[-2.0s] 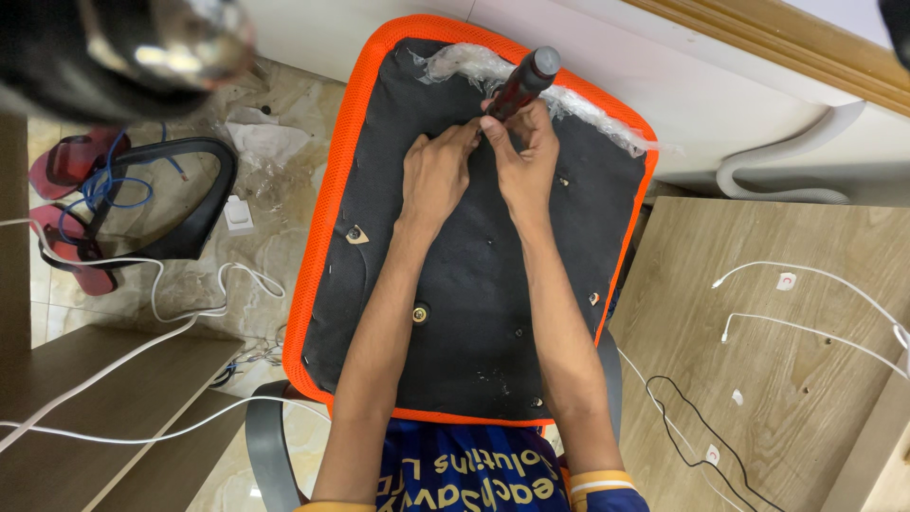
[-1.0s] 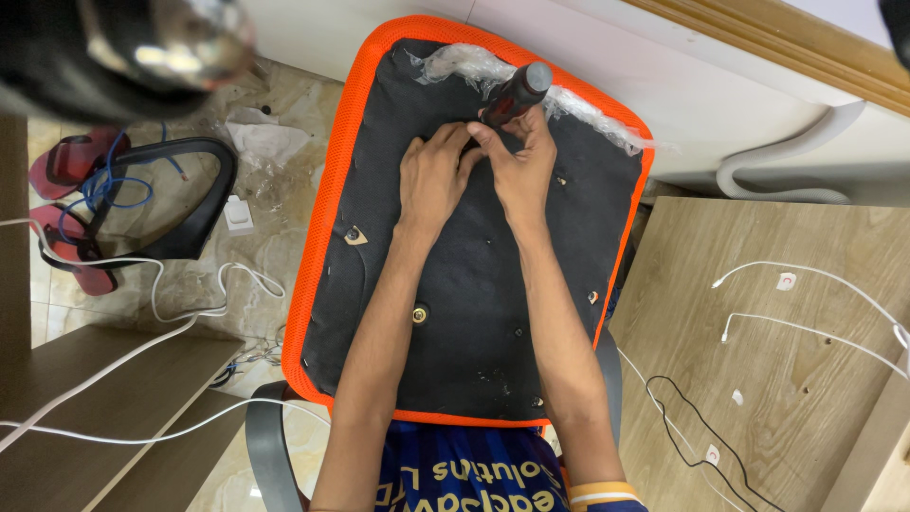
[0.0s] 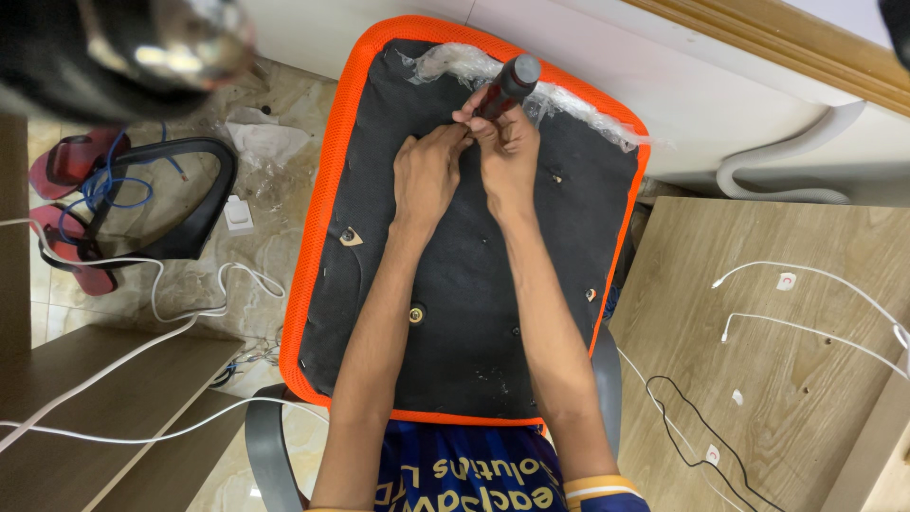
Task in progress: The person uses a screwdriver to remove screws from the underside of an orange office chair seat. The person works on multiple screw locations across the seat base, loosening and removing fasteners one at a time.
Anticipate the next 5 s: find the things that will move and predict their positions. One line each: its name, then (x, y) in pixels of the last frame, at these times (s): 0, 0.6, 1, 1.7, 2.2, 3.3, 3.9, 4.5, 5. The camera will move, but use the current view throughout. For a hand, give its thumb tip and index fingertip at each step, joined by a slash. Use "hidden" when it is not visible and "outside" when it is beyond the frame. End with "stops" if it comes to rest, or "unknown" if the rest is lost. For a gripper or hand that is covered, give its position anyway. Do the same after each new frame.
red and black screwdriver: (499, 98) (487, 102) (484, 112) (474, 104) (490, 116) (498, 128) (474, 107) (586, 108) (625, 127)
left hand: (461, 141)/(462, 134) (453, 142)/(461, 134) (446, 142)/(461, 132) (439, 144)/(456, 131) (447, 146)/(456, 136) (441, 144)/(458, 134) (452, 150)/(449, 144) (442, 144)/(441, 137) (430, 145)/(437, 130)
right hand: (470, 114)/(471, 100) (465, 116)/(459, 106) (469, 134)/(461, 94) (452, 126)/(449, 85) (461, 121)/(462, 109) (474, 146)/(457, 109) (452, 123)/(447, 111) (560, 112)/(556, 117) (608, 144)/(612, 141)

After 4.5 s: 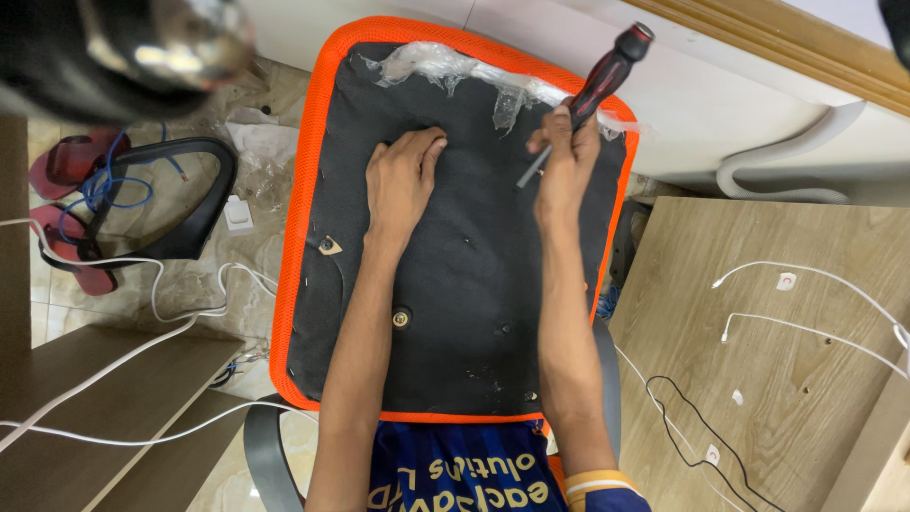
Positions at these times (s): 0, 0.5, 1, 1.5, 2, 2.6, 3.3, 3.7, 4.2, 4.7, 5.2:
red and black screwdriver: (586, 104) (626, 123) (585, 107) (583, 107) (550, 122) (504, 130) (533, 130) (514, 131) (553, 147) (523, 143) (517, 140)
orange chair seat with black underside: (449, 233) (446, 231) (418, 236) (412, 230) (405, 227) (403, 231) (402, 232) (404, 229) (434, 227) (422, 227) (417, 227)
round black spacer with screw: hidden hidden hidden (486, 145) (483, 148) (484, 147) (501, 146) (484, 154) (531, 164) (506, 157) (505, 157)
left hand: (441, 141)/(440, 134) (429, 142)/(436, 127) (458, 168)/(467, 140) (504, 159)/(500, 125) (488, 161)/(479, 132) (480, 166)/(469, 134) (468, 164)/(469, 158) (466, 162)/(469, 138) (519, 171)/(517, 150) (499, 168)/(504, 146) (495, 171)/(502, 144)
right hand: (559, 108)/(556, 113) (609, 140)/(612, 137) (572, 126)/(581, 126) (569, 120)/(580, 112) (528, 144)/(532, 146) (479, 153)/(493, 150) (505, 149)/(513, 145) (487, 154)/(498, 150) (526, 162)/(537, 158) (511, 160)/(520, 152) (504, 156)/(517, 153)

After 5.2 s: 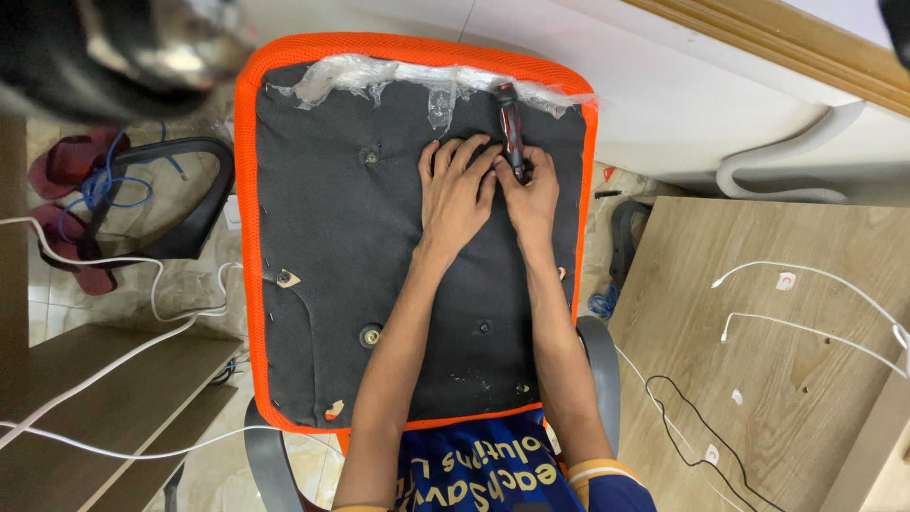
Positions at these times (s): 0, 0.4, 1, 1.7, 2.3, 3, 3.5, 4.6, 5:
red and black screwdriver: (512, 142) (552, 129) (594, 114) (570, 114) (570, 129) (584, 138) (579, 137) (542, 142) (549, 145)
left hand: (489, 175)/(496, 147) (483, 178)/(499, 153) (472, 169)/(487, 146) (479, 171)/(493, 148) (503, 176)/(508, 155) (508, 177)/(501, 150) (501, 174)/(496, 149) (483, 171)/(503, 148) (500, 173)/(505, 156)
right hand: (499, 160)/(512, 156) (539, 152)/(533, 135) (566, 124)/(570, 104) (530, 130)/(549, 107) (529, 147)/(549, 125) (540, 147)/(563, 126) (534, 149)/(555, 127) (503, 153)/(533, 120) (503, 148)/(527, 144)

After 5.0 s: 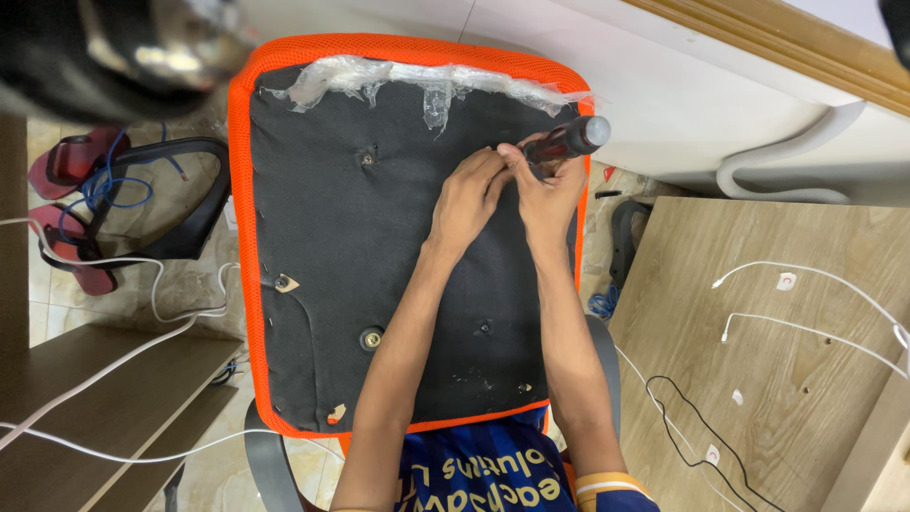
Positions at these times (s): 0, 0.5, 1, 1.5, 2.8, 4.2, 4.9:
red and black screwdriver: (552, 145) (550, 143) (524, 138) (533, 153) (489, 120) (548, 135) (538, 149)
round black spacer with screw: hidden hidden hidden hidden (467, 162) (498, 170) (501, 179)
left hand: (502, 173)/(507, 155) (495, 165)/(509, 144) (492, 167)/(503, 149) (482, 167)/(506, 147) (465, 170)/(468, 150) (495, 182)/(502, 161) (489, 193)/(502, 167)
right hand: (505, 148)/(529, 143) (508, 150)/(536, 137) (497, 151)/(519, 131) (499, 160)/(501, 138) (465, 147)/(485, 160) (535, 147)/(530, 140) (519, 163)/(521, 156)

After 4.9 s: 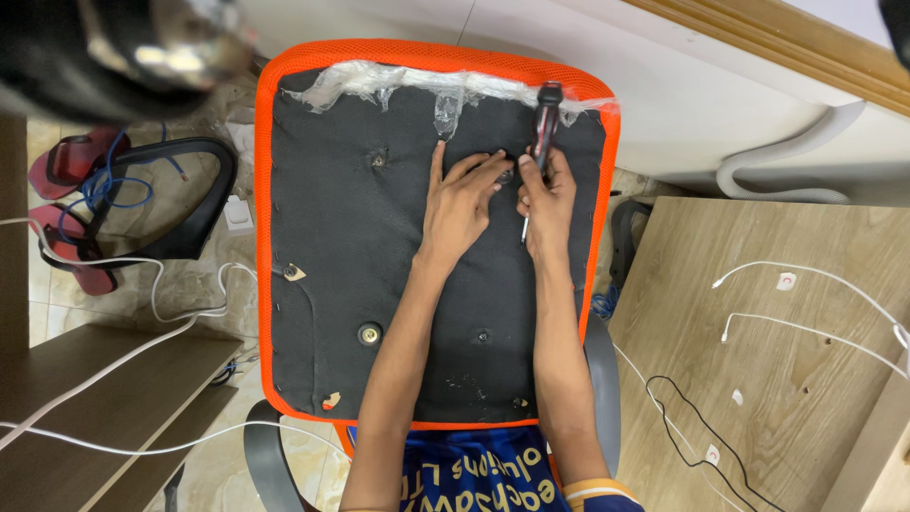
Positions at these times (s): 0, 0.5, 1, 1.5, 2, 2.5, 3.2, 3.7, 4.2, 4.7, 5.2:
red and black screwdriver: (542, 144) (509, 146) (541, 159) (567, 152) (627, 138) (627, 147) (597, 154) (575, 141) (591, 143) (557, 132) (601, 146)
round black spacer with screw: (505, 174) (489, 173) (523, 179) (527, 173) (531, 171) (529, 174) (539, 174) stops
left hand: (493, 187)/(506, 161) (481, 181)/(489, 156) (517, 188)/(521, 166) (523, 185)/(527, 161) (509, 184)/(530, 157) (531, 198)/(532, 165) (537, 189)/(536, 167) (521, 172)/(541, 159) (527, 173)/(551, 153) stops
right hand: (523, 158)/(525, 150) (498, 163)/(512, 151) (528, 180)/(549, 157) (557, 165)/(562, 155) (599, 152)/(623, 122) (594, 157)/(618, 133) (557, 162)/(619, 134) (555, 148)/(560, 132) (559, 146)/(609, 119) (542, 144)/(563, 113) (604, 128)/(604, 120)

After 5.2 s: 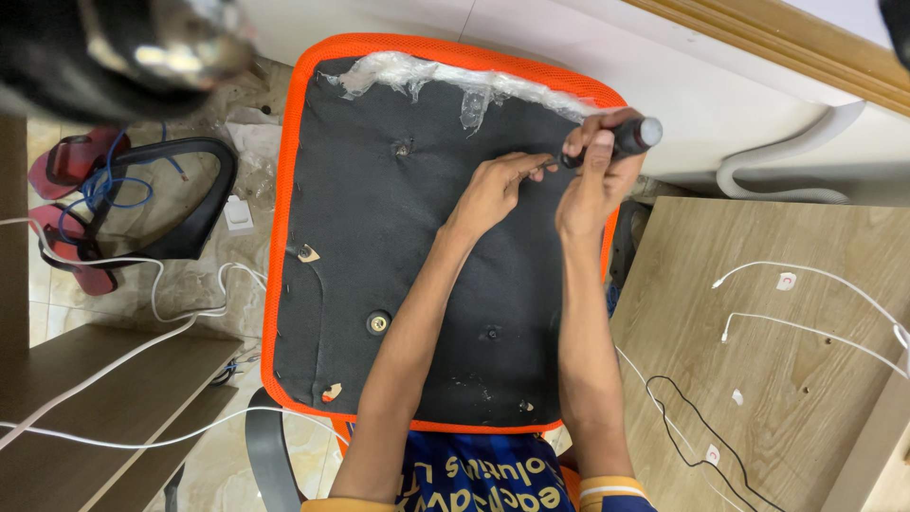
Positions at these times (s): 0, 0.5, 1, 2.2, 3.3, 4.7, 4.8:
red and black screwdriver: (603, 146) (587, 136) (592, 143) (595, 157) (546, 201) (556, 175) (557, 178)
round black spacer with screw: (543, 169) (530, 166) (523, 169) (518, 168) (507, 169) (520, 169) (520, 171)
left hand: (521, 175)/(549, 157) (513, 167)/(536, 150) (522, 162)/(539, 145) (524, 186)/(510, 158) (469, 163)/(486, 152) (519, 181)/(520, 160) (517, 184)/(519, 165)
right hand: (606, 129)/(607, 121) (577, 106)/(582, 115) (599, 111)/(592, 130) (565, 139)/(571, 138) (513, 183)/(527, 159) (518, 173)/(535, 169) (517, 176)/(537, 167)

